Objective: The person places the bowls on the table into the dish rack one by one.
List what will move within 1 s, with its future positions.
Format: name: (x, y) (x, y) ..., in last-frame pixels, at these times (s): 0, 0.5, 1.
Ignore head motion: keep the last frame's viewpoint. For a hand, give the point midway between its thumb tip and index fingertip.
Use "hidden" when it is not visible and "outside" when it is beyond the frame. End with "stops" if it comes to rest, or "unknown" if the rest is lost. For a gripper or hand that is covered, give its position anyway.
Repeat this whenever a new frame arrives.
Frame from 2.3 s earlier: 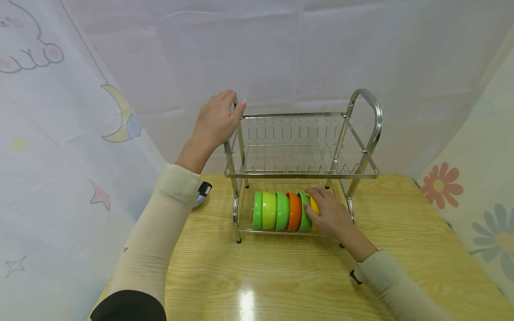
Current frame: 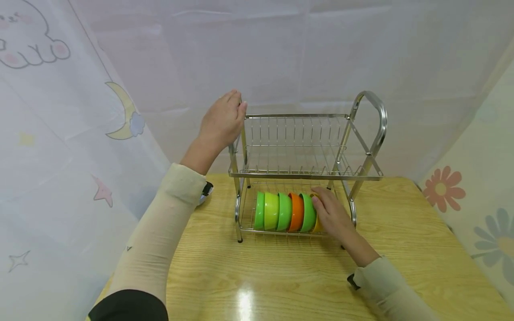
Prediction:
right hand: (318, 193) (320, 194) (328, 201)

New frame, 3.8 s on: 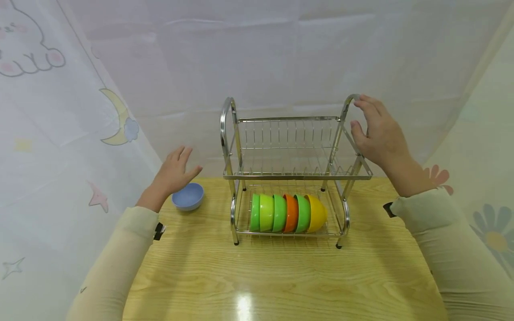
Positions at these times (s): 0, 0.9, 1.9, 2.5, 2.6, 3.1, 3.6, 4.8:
light blue bowl: (188, 197) (188, 197) (192, 195) (191, 194) (191, 194) (192, 194) (193, 194) (195, 188)
left hand: (201, 157) (192, 179) (193, 194) (192, 196) (192, 196) (192, 197) (193, 196) (196, 189)

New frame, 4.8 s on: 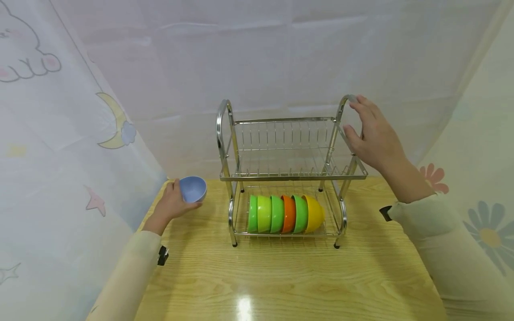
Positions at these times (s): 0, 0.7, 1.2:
light blue bowl: (192, 191) (193, 196) (198, 204)
left hand: (193, 191) (194, 197) (200, 206)
right hand: (355, 114) (355, 135) (344, 167)

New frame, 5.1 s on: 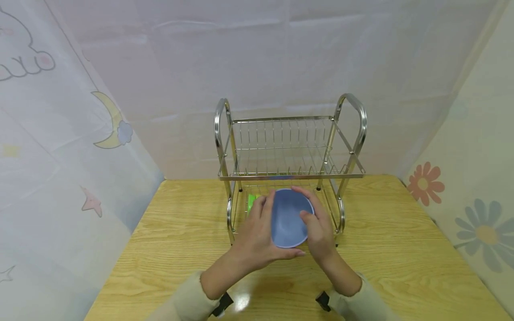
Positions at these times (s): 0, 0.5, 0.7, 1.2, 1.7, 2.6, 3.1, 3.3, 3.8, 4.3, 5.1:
light blue bowl: (291, 218) (293, 216) (292, 215) (297, 218) (306, 219) (331, 209) (329, 206) (327, 206) (323, 207) (315, 206) (314, 206)
left hand: (294, 221) (296, 218) (297, 218) (302, 221) (290, 214) (233, 192) (214, 166) (214, 154) (225, 126) (235, 109) (238, 100)
right hand: (303, 202) (306, 196) (304, 196) (307, 202) (313, 206) (333, 197) (328, 197) (325, 197) (320, 198) (313, 200) (312, 198)

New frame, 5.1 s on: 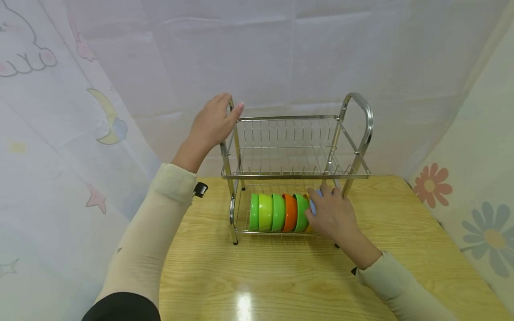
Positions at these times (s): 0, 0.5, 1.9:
right hand: (315, 198) (315, 198) (326, 205)

